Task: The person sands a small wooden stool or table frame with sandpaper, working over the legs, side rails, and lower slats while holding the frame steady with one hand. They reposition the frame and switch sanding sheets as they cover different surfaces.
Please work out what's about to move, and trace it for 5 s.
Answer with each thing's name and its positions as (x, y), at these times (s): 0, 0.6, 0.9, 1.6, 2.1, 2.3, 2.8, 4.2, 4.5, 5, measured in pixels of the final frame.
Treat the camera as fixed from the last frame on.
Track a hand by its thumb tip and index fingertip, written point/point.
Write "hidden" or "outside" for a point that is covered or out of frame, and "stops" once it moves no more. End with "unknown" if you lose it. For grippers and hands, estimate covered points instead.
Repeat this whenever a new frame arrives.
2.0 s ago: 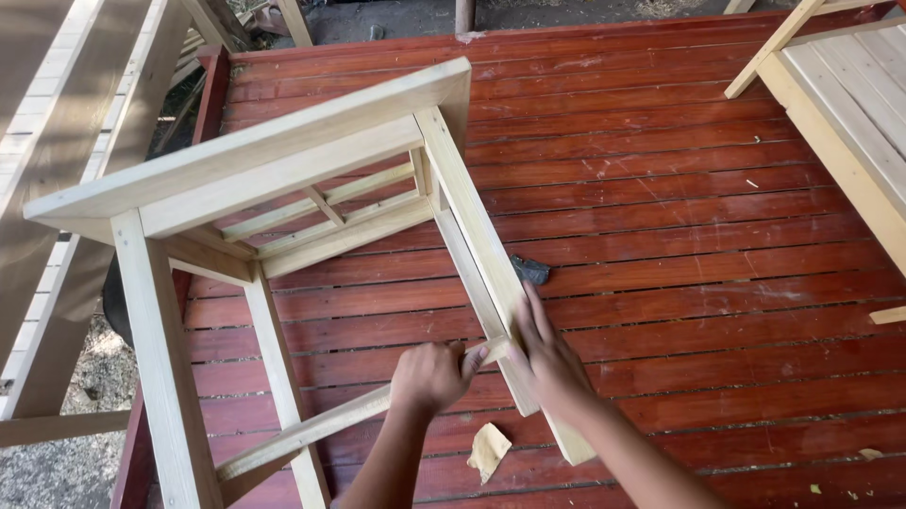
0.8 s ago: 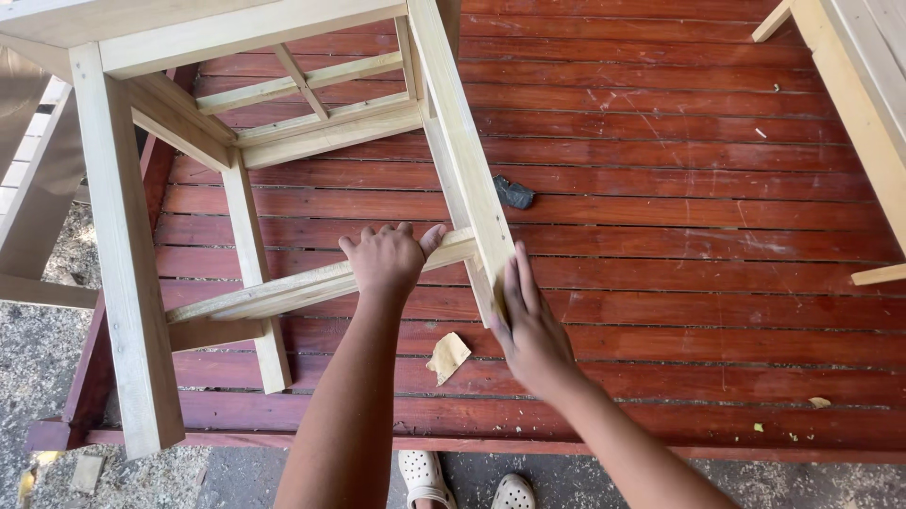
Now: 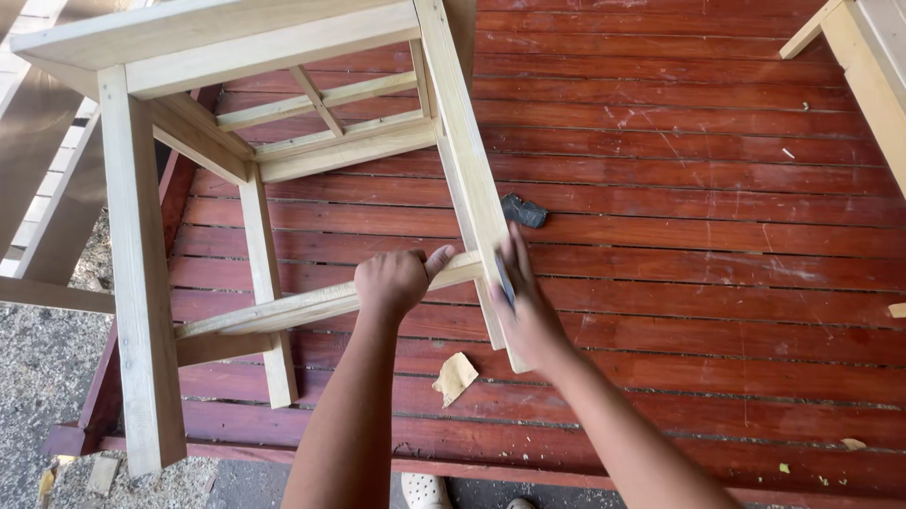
sandpaper sheet, black with tan backing: (505, 280) (549, 376) (550, 369) (544, 314) (555, 330) (555, 397) (565, 413) (486, 308) (477, 276) (487, 322)
left hand: (453, 251)/(420, 278) (452, 254)/(423, 283) (453, 252)/(424, 277) (456, 252)/(427, 280) (459, 255)/(427, 279) (459, 253)/(428, 280) (456, 252)/(424, 280) (500, 323)/(525, 333) (492, 295)/(519, 292) (494, 310)/(517, 307)
right hand: (492, 283)/(508, 233) (548, 323)/(514, 333) (548, 325)/(514, 331) (534, 291)/(514, 318) (554, 260)/(495, 280) (563, 315)/(505, 326) (585, 345)/(527, 361) (518, 279)/(521, 238) stops

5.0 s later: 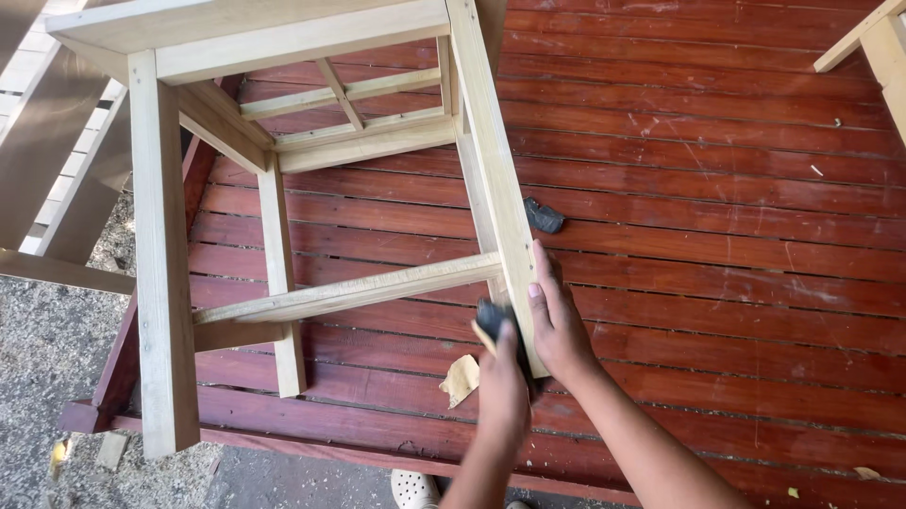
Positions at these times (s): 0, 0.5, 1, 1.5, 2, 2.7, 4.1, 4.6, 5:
sandpaper sheet, black with tan backing: (495, 328) (513, 362) (510, 272) (518, 250) (521, 307) (513, 285) (499, 267) (493, 297) (505, 325)
left hand: (504, 317)/(527, 315) (514, 341)/(534, 332) (530, 287)/(503, 254) (534, 315)/(514, 260) (533, 331)/(522, 290) (528, 313)/(524, 286) (521, 294)/(538, 304) (509, 305)/(532, 310) (499, 313)/(524, 304)
right hand: (534, 286)/(539, 243) (535, 287)/(541, 245) (544, 290)/(543, 247) (550, 290)/(544, 253) (547, 281)/(540, 245) (550, 277)/(544, 244) (548, 284)/(544, 250) stops

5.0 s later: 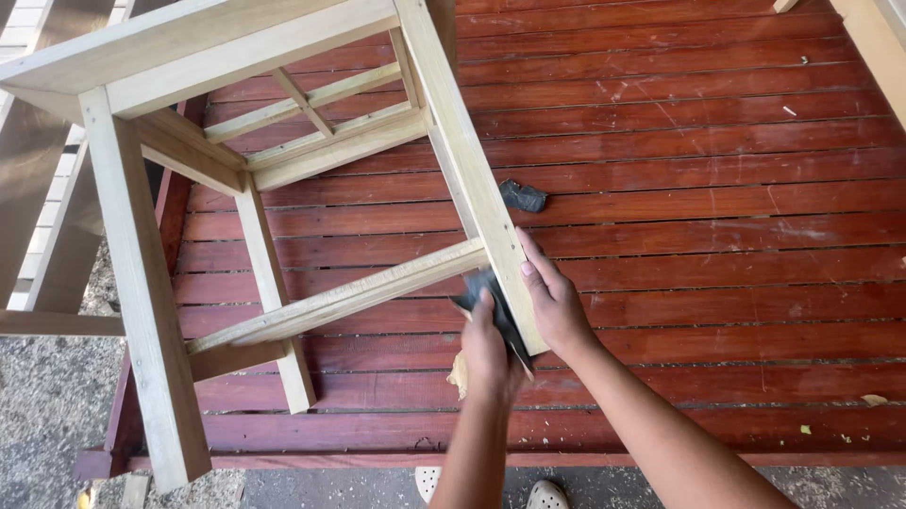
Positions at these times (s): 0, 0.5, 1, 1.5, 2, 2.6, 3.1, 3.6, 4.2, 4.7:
sandpaper sheet, black with tan backing: (493, 308) (530, 382) (505, 345) (499, 253) (501, 225) (524, 288) (529, 343) (538, 338) (532, 303) (541, 331)
left hand: (485, 297)/(509, 285) (497, 329)/(520, 316) (488, 306)/(511, 305) (515, 273)/(476, 225) (513, 255)/(504, 203) (543, 324)/(526, 262) (540, 363)/(539, 312) (540, 355)/(540, 298) (526, 329)/(529, 276) (535, 358)/(542, 319)
right hand: (524, 264)/(520, 231) (522, 271)/(517, 237) (524, 270)/(518, 237) (530, 267)/(520, 235) (581, 284)/(524, 281) (587, 284)/(529, 286) (589, 290)/(528, 298) (587, 302)/(541, 308) (576, 304)/(545, 322) (581, 294)/(550, 313)

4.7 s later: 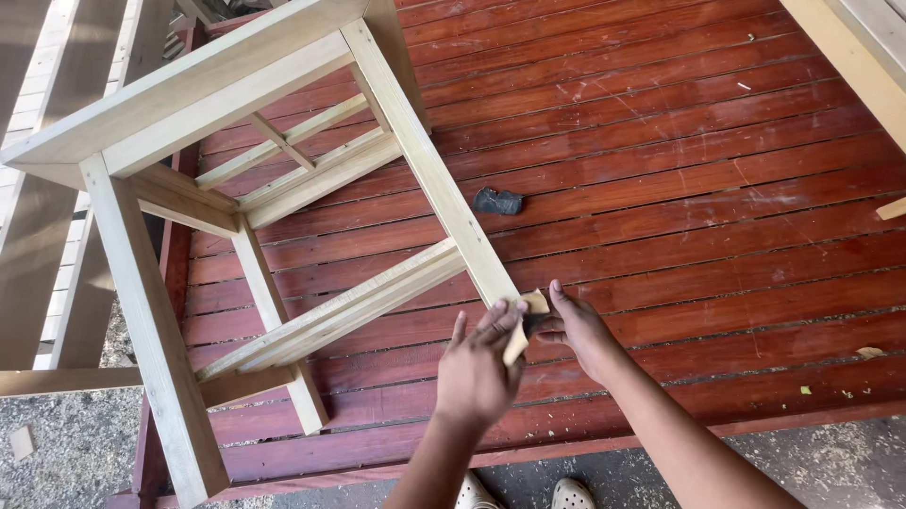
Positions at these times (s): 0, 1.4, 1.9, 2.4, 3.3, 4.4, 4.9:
sandpaper sheet, black with tan backing: (520, 322) (462, 202) (439, 207) (399, 152) (374, 130) (357, 87) (348, 77)
left hand: (517, 349)/(519, 311) (464, 226)/(454, 185) (481, 251)/(469, 201) (442, 175)/(420, 137) (415, 145)/(392, 103) (397, 115)/(389, 84) (389, 102)/(383, 72)
right hand: (557, 284)/(532, 307) (506, 245)/(513, 252) (486, 260)/(499, 243) (444, 174)/(456, 188) (448, 189)/(456, 200) (442, 195)/(449, 210) (446, 198)/(453, 212)

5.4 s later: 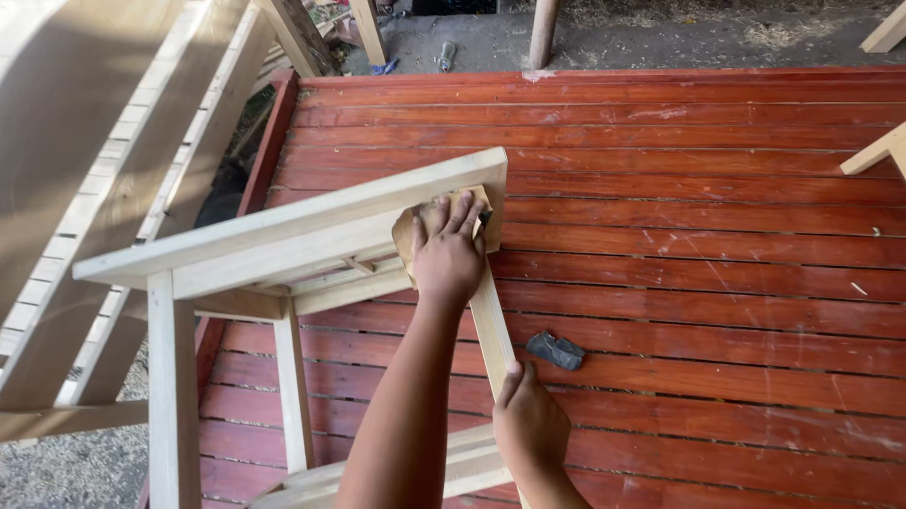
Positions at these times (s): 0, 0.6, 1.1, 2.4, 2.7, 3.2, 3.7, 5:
sandpaper sheet, black with tan backing: (439, 229) (467, 312) (492, 396) outside (493, 306) (500, 309) (485, 276) (473, 260)
left hand: (476, 237)/(475, 201) (489, 332)/(492, 289) (511, 436)/(522, 388) outside (515, 348)/(519, 310) (511, 330)/(493, 300) (490, 278)/(508, 301) (476, 256)/(479, 252)
right hand: (514, 367)/(517, 373) (529, 439)/(539, 421) (559, 441)/(555, 420) (635, 458)/(601, 437) (596, 446)/(585, 425) (527, 363)/(541, 350) (514, 333)/(531, 327) (478, 325)/(493, 263)

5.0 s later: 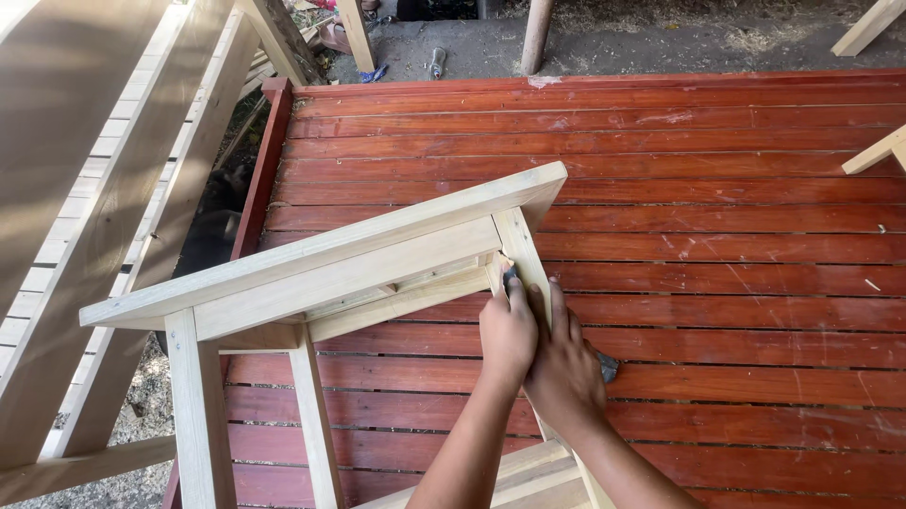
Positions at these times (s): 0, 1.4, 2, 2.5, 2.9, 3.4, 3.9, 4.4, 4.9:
sandpaper sheet, black with tan backing: (510, 277) (500, 263) (507, 304) (514, 329) (511, 311) (513, 320) (501, 282) (496, 270) (510, 309)
left hand: (516, 273)/(513, 268) (501, 253)/(515, 280) (514, 306)/(517, 292) (520, 314)/(521, 291) (513, 303)/(523, 290) (513, 292)/(512, 277) (505, 277)/(505, 273) (504, 268)/(493, 268) (512, 285)/(510, 278)
right hand: (525, 347)/(539, 282) (544, 337)/(551, 290) (553, 343)/(556, 289) (554, 336)/(557, 291) (552, 341)/(556, 291) stops

